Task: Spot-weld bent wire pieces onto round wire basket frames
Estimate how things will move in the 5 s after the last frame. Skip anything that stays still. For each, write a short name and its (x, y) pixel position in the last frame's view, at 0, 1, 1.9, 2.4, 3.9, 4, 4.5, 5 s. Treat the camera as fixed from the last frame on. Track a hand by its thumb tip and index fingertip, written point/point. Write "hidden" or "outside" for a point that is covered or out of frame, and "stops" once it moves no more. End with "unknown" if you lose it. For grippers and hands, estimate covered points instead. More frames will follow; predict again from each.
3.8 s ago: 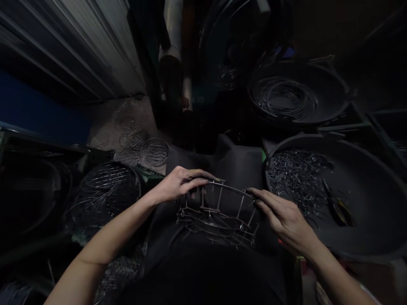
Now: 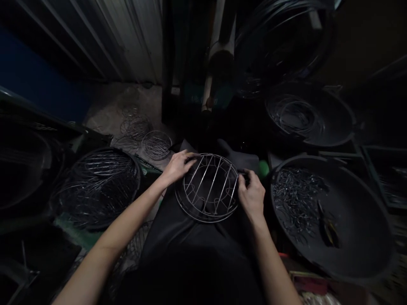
round wire basket frame: (209, 190) (210, 188) (224, 173) (217, 174) stops
round wire grid with parallel bars: (211, 184) (211, 183) (223, 184) (216, 182) (219, 172) stops
left hand: (196, 159)/(201, 155) (195, 165)/(199, 156) (196, 176)/(195, 149) (192, 177)/(187, 164) (194, 168)/(193, 158) (194, 169)/(194, 160) (196, 175)/(195, 159) (194, 171)/(193, 163)
right hand: (242, 175)/(239, 171) (240, 182)/(238, 175) (256, 190)/(253, 172) (244, 175)/(243, 176) (247, 170)/(247, 169) (246, 170)/(247, 170) (245, 173)/(248, 175) (244, 166)/(246, 168)

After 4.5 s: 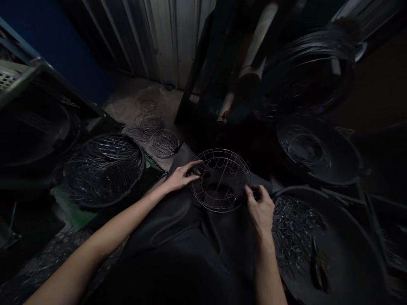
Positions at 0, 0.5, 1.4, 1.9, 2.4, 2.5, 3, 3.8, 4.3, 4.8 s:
round wire basket frame: (221, 180) (219, 179) (220, 178) (224, 179) (228, 178) (224, 167) (217, 160) (211, 174) (235, 167) (228, 166)
round wire grid with parallel bars: (221, 179) (219, 179) (220, 178) (223, 181) (223, 190) (221, 179) (215, 170) (227, 175) (232, 177) (224, 177)
left hand: (199, 177)/(201, 162) (198, 173)/(198, 166) (205, 161)/(206, 146) (223, 166)/(228, 150) (211, 175)/(215, 151) (204, 171)/(207, 144) (194, 164)/(195, 136) (239, 190)/(260, 180) (195, 184)/(185, 144) (202, 170)/(201, 126)
right hand: (246, 187)/(248, 190) (246, 180)/(247, 183) (245, 177)/(244, 176) (270, 194)/(274, 183) unknown

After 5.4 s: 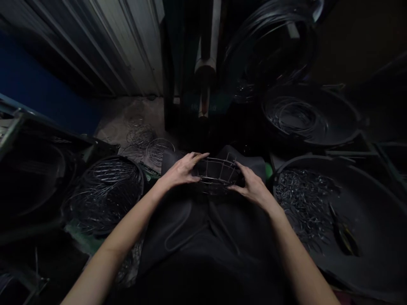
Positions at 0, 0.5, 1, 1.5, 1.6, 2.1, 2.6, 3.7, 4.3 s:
round wire basket frame: (215, 175) (217, 171) (221, 172) (216, 157) (214, 155) (209, 150) (210, 139) (207, 128) (208, 125)
round wire grid with parallel bars: (215, 185) (215, 180) (220, 182) (216, 167) (214, 165) (208, 157) (209, 145) (206, 133) (207, 130)
small bent wire piece: hidden hidden hidden (247, 188) (241, 177) (211, 143) (213, 136) (208, 127) (208, 123)
left hand: (200, 177)/(209, 152) (202, 172)/(205, 152) (204, 175)/(211, 152) (203, 162)/(209, 139) (201, 161)/(208, 139) (197, 157)/(205, 135) (196, 151)/(201, 132) (195, 141)/(197, 127) (196, 138)/(197, 125)
right hand: (230, 185)/(234, 161) (239, 185)/(246, 156) (301, 186)/(300, 195) (246, 179)/(248, 181) (239, 171)/(241, 172) (213, 148)/(215, 150) (211, 145)/(213, 145) (209, 133)/(209, 133) (209, 129)/(209, 128)

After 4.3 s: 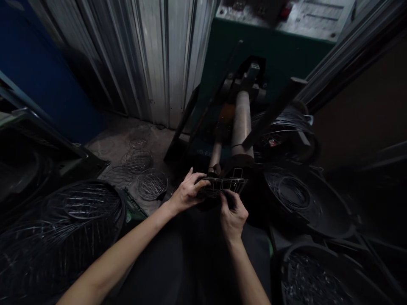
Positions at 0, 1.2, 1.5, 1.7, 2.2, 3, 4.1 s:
round wire basket frame: (221, 188) (219, 236) (220, 237) (215, 237) (222, 229) (221, 212) (221, 188)
round wire grid with parallel bars: (219, 193) (217, 249) (216, 249) (213, 249) (220, 240) (218, 219) (219, 194)
small bent wire piece: (221, 186) (220, 232) (221, 234) hidden hidden hidden hidden
small bent wire piece: hidden hidden hidden outside (257, 270) (223, 209) (221, 188)
left hand: (204, 196)/(209, 184) (214, 240)/(225, 216) (201, 253)/(204, 211) (194, 240)/(195, 207) (203, 233)/(215, 208) (202, 219)/(214, 200) (204, 194)/(213, 178)
right hand: (222, 194)/(221, 192) (287, 301)/outside outside outside (259, 269)/(258, 267) (221, 218)/(220, 217) (219, 193)/(219, 193)

